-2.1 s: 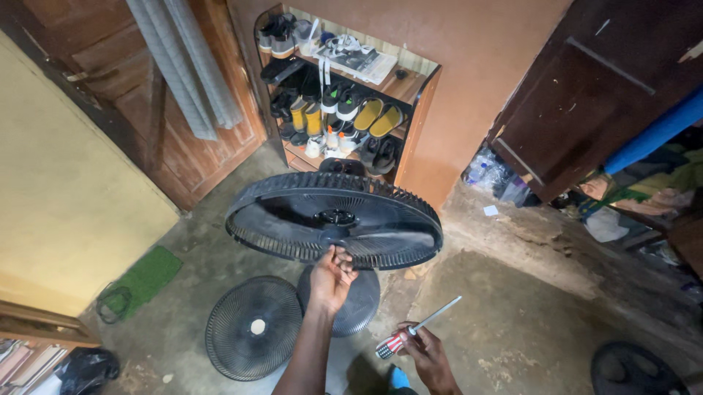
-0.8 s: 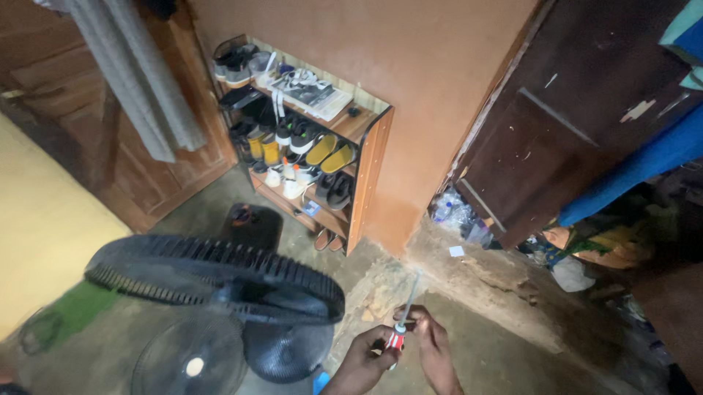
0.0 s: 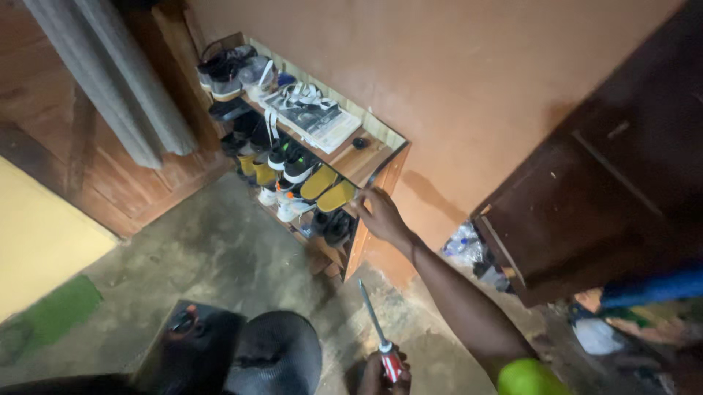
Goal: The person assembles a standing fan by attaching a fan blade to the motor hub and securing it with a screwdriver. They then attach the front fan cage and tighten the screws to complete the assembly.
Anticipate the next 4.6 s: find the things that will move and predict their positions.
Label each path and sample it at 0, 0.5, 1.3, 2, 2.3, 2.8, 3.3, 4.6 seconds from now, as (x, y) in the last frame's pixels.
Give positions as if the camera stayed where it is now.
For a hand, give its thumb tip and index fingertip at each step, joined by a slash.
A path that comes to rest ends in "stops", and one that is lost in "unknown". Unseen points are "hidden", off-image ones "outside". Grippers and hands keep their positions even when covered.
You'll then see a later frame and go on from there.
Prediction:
screwdriver with stars-and-stripes handle: (384, 343) (366, 236) (415, 249) outside outside outside outside outside
small black blade cap: (360, 143) (388, 181) (443, 260) (377, 386) outside outside outside outside
left hand: (406, 366)/(397, 347) (388, 258)/(381, 243) (427, 268)/(422, 261) outside outside outside outside outside
right hand: (356, 205)/(362, 203) (365, 157)/(358, 150) (452, 251)/(445, 249) outside outside outside outside outside

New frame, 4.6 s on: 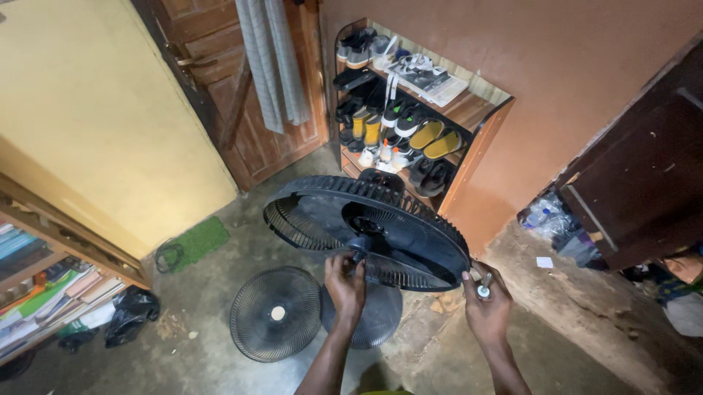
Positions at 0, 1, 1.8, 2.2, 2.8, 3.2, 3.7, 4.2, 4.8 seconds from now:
screwdriver with stars-and-stripes handle: (482, 289) (468, 329) (430, 304) (432, 305) (428, 308) (404, 324) (393, 345) (414, 337) (363, 301)
right hand: (466, 275)/(473, 261) (455, 310)/(460, 308) (424, 295)/(435, 273) (427, 297)/(436, 277) (421, 304)/(430, 283) (398, 324)/(410, 297) (388, 355)/(383, 344) (400, 337)/(399, 318) (362, 287)/(353, 269)

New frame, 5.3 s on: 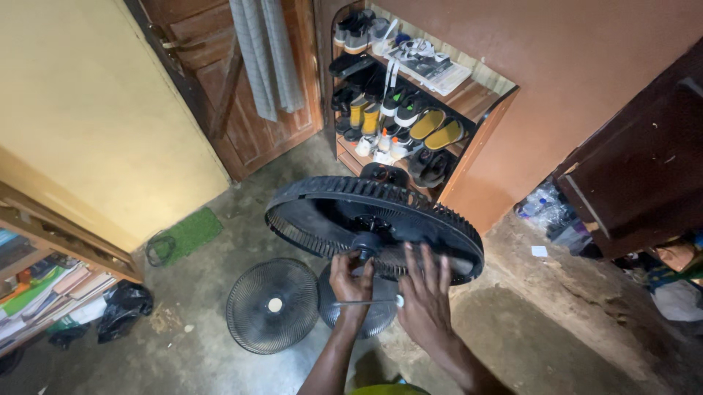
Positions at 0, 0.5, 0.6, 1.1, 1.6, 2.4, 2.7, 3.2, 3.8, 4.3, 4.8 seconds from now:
screwdriver with stars-and-stripes handle: (393, 301) (412, 330) (413, 327) (419, 326) (419, 328) (438, 286) (440, 284) (443, 285) (446, 283) (449, 285) (421, 305)
left hand: (371, 260)/(358, 254) (368, 258)/(357, 254) (369, 260)/(358, 254) (369, 259)/(358, 254) (370, 263)/(361, 254) (357, 255)/(375, 264) (369, 261)/(360, 263) (361, 257)/(358, 257) (364, 258)/(357, 257) (362, 253)/(354, 253) (358, 253)/(358, 256)
right hand: (406, 298)/(405, 286) (398, 337)/(398, 335) (401, 335)/(401, 331) (406, 334)/(405, 331) (407, 331)/(405, 327) (430, 282)/(433, 279) (434, 280)/(436, 279) (437, 279)/(439, 276) (439, 277)/(441, 271) (441, 277)/(444, 272) (416, 301)/(429, 272)

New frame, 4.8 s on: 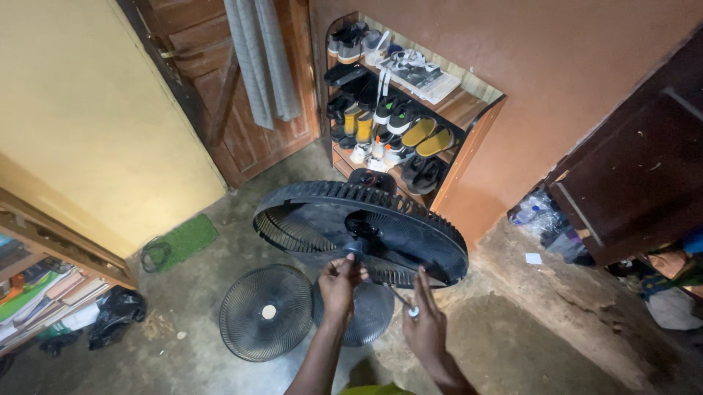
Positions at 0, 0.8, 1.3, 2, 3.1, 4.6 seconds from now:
screwdriver with stars-and-stripes handle: (411, 309) (397, 330) (401, 317) (388, 302) (418, 307) (402, 360)
left hand: (348, 257)/(349, 260) (346, 257)/(348, 262) (351, 256)/(347, 260) (353, 256)/(348, 258) (352, 259)/(337, 245) (363, 264)/(359, 271)
right hand: (406, 305)/(419, 277) (386, 336)/(381, 318) (388, 318)/(382, 286) (380, 301)/(376, 284) (398, 308)/(395, 301) (379, 358)/(373, 354)

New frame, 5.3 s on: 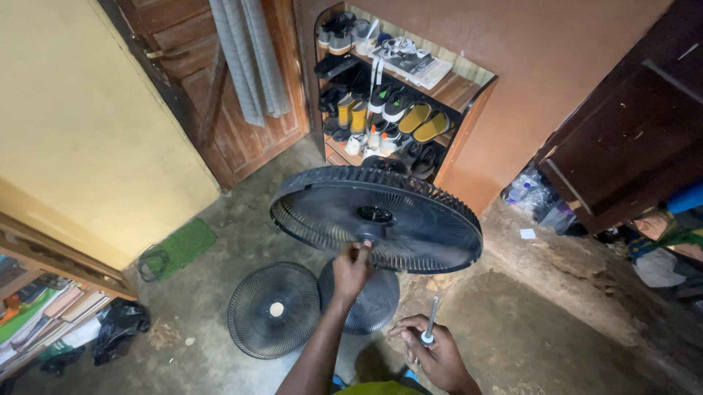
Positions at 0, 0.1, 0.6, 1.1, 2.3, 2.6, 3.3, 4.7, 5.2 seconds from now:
screwdriver with stars-and-stripes handle: (427, 335) (428, 334) (429, 332) (430, 328) (430, 321) (432, 320) (415, 342) outside outside
black fan blade: (370, 230) (372, 230) (369, 231) (367, 232) (366, 233) (367, 233) (377, 246) stops
left hand: (366, 244)/(364, 253) (363, 241)/(362, 248) (367, 243)/(367, 255) (373, 247)/(370, 255) (356, 244)/(370, 257) (351, 243)/(371, 254) (396, 360)/(408, 334) outside outside
right hand: (405, 333)/(399, 330) (405, 333)/(398, 330) (408, 331)/(400, 326) (407, 329)/(399, 325) (408, 324)/(403, 317) (410, 323)/(404, 319) (409, 339)/(397, 333) outside outside

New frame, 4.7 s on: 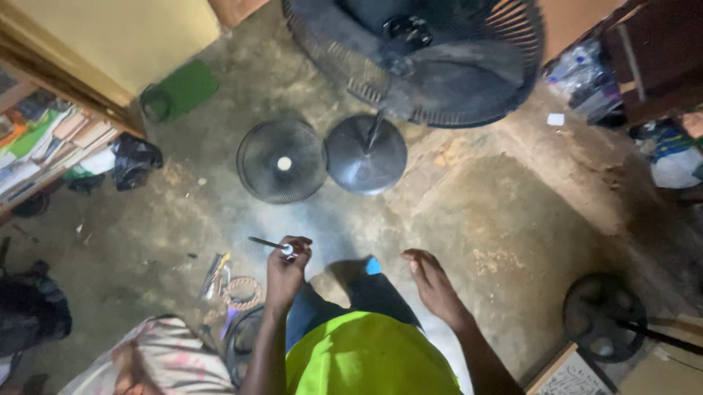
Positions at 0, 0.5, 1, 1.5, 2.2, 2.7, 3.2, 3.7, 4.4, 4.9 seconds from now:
screwdriver with stars-and-stripes handle: (285, 249) (229, 278) (249, 264) (273, 255) (266, 236) (265, 218) (253, 227) (253, 238) (264, 225) (273, 214)
round black front fan grille: (283, 162) (283, 162) (283, 162) (283, 162) (283, 162) (276, 174) (272, 190) (304, 215) (374, 200) (357, 216)
left hand: (307, 252)/(310, 247) (247, 292)/(247, 285) (263, 263)/(263, 262) (279, 249)/(279, 246) (271, 229)/(273, 231) (272, 216)/(275, 216) (265, 225)/(268, 231) (271, 232)/(270, 236) unknown
right hand: (414, 262)/(406, 255) (335, 285)/(334, 278) (311, 279)/(313, 279) (327, 263)/(331, 265) (329, 256)/(333, 253) (330, 257)/(331, 258) (333, 239)/(331, 236) (356, 214)/(359, 211) (377, 186)/(378, 182) (437, 179)/(438, 173)

